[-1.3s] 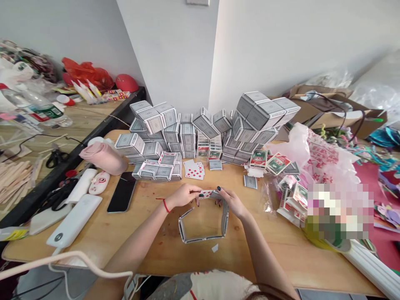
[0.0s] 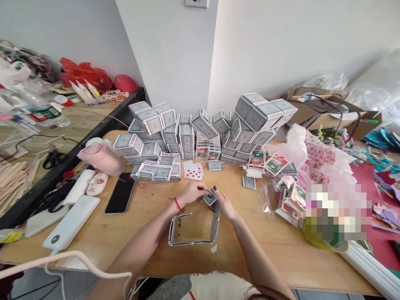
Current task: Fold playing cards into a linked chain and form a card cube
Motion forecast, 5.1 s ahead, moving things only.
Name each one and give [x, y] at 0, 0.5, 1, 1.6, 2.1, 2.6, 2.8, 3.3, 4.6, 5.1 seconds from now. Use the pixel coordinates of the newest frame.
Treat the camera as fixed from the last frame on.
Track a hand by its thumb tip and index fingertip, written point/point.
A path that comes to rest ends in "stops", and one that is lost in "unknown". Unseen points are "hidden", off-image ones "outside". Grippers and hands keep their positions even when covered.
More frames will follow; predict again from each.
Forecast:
linked chain of folded playing cards: [195, 242] [195, 243] [195, 247] [195, 245] [194, 241] [194, 226] [195, 229] [200, 221] stops
folded grey-backed playing card: [214, 165] [214, 165] [214, 165] [214, 165] [217, 166] [217, 173] [214, 176] [200, 186] stops
left hand: [212, 195]/[208, 196] [211, 198]/[208, 197] [207, 196]/[207, 199] [208, 191]/[216, 194] [214, 170]/[218, 167] [214, 180]/[218, 170] [211, 183]/[216, 170] [200, 195]/[205, 180] [199, 190]/[198, 194] [197, 188]/[196, 192]
right hand: [214, 188]/[207, 199] [214, 191]/[209, 198] [212, 193]/[208, 194] [220, 193]/[214, 191] stops

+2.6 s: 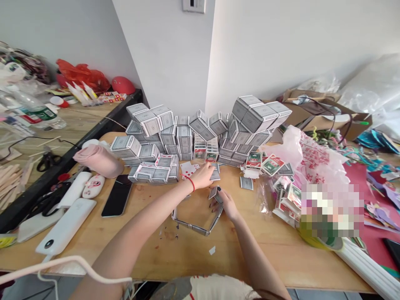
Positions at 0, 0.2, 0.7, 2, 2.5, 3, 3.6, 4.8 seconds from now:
linked chain of folded playing cards: [193, 227] [193, 230] [198, 222] [198, 219] [197, 221] [197, 223] [196, 224] [197, 220]
folded grey-backed playing card: [215, 174] [211, 177] [198, 187] [198, 190] [197, 188] [196, 188] [195, 188] [196, 191]
left hand: [212, 181]/[216, 171] [209, 184]/[214, 171] [198, 196]/[203, 181] [197, 192]/[196, 195] [195, 190]/[194, 193] [195, 190]/[195, 191] [195, 189]/[195, 189] [195, 192]/[195, 195]

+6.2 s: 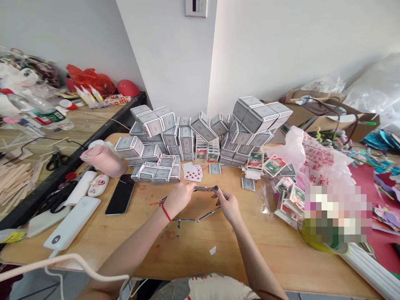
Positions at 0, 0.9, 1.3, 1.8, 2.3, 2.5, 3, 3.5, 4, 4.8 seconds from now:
linked chain of folded playing cards: [198, 220] [195, 226] [198, 225] [198, 226] [201, 230] [198, 232] [201, 234] stops
left hand: [194, 189]/[196, 190] [201, 193]/[203, 196] [190, 192]/[196, 187] [172, 201]/[175, 192] [187, 185]/[199, 191] [185, 184]/[198, 194] [185, 202]/[191, 190] [183, 193]/[188, 196] [203, 203]/[208, 197] [207, 198]/[209, 200]
right hand: [217, 189]/[211, 192] [218, 190]/[209, 199] [224, 194]/[218, 194] [219, 192]/[212, 189] [219, 200]/[212, 192] [213, 205]/[206, 197] [218, 200]/[210, 193] [226, 191]/[212, 194] [213, 195]/[210, 194] [220, 199]/[215, 198]

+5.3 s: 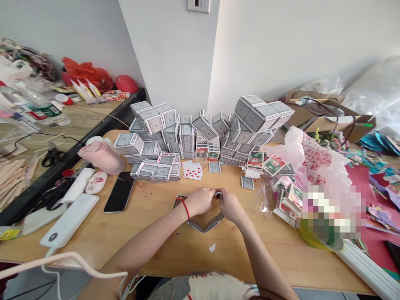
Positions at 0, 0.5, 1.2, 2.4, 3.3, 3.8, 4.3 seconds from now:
linked chain of folded playing cards: [203, 231] [200, 231] [201, 226] [201, 220] [198, 219] [198, 222] [196, 225]
red-pip playing card: [195, 172] [195, 172] [195, 172] [195, 172] [195, 172] [195, 171] [209, 184]
left hand: [209, 199]/[216, 196] [211, 194]/[213, 196] [211, 199]/[214, 199] [215, 203]/[215, 204] [184, 196]/[193, 191] [184, 195]/[193, 184] [184, 186]/[189, 184]
right hand: [222, 199]/[215, 194] [221, 199]/[214, 191] [224, 203]/[217, 197] [221, 205]/[214, 202] [211, 176]/[208, 174] [199, 178]/[200, 173] [215, 187]/[212, 191]

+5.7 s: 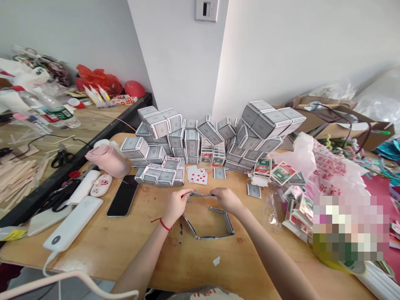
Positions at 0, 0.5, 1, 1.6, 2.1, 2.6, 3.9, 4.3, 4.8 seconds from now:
linked chain of folded playing cards: [199, 238] [200, 239] [201, 238] [202, 240] [203, 240] [206, 236] [210, 241] [203, 245] [206, 241]
left hand: [189, 193]/[194, 192] [191, 196]/[195, 194] [188, 197]/[196, 193] [191, 197]/[198, 194] [194, 196]/[200, 195] [195, 194]/[200, 193] [198, 196]/[199, 194] [200, 201]/[202, 199] [207, 197]/[207, 199]
right hand: [219, 197]/[210, 198] [215, 198]/[205, 198] [215, 199]/[204, 197] [214, 200]/[203, 200] [212, 198]/[208, 201] [213, 191]/[210, 194] [208, 198]/[206, 201] [219, 215]/[217, 207] [231, 204]/[225, 202]

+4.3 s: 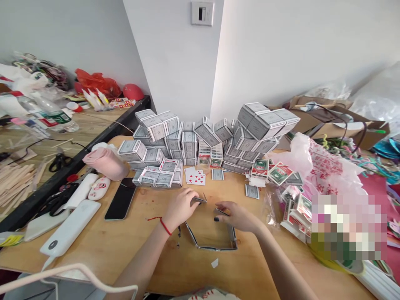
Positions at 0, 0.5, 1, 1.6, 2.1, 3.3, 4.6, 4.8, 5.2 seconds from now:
linked chain of folded playing cards: [201, 247] [204, 243] [202, 239] [203, 236] [199, 246] [199, 251] [198, 253] [198, 252] [202, 248]
left hand: [198, 203]/[200, 201] [205, 199]/[205, 201] [196, 198]/[199, 201] [197, 199]/[200, 202] [199, 201]/[201, 204] [201, 203]/[203, 207] stops
right hand: [217, 216]/[215, 208] [229, 205]/[223, 204] [224, 193]/[218, 199] [223, 195]/[218, 200] [221, 195]/[217, 201] [215, 194]/[215, 200] [212, 198]/[214, 203] stops

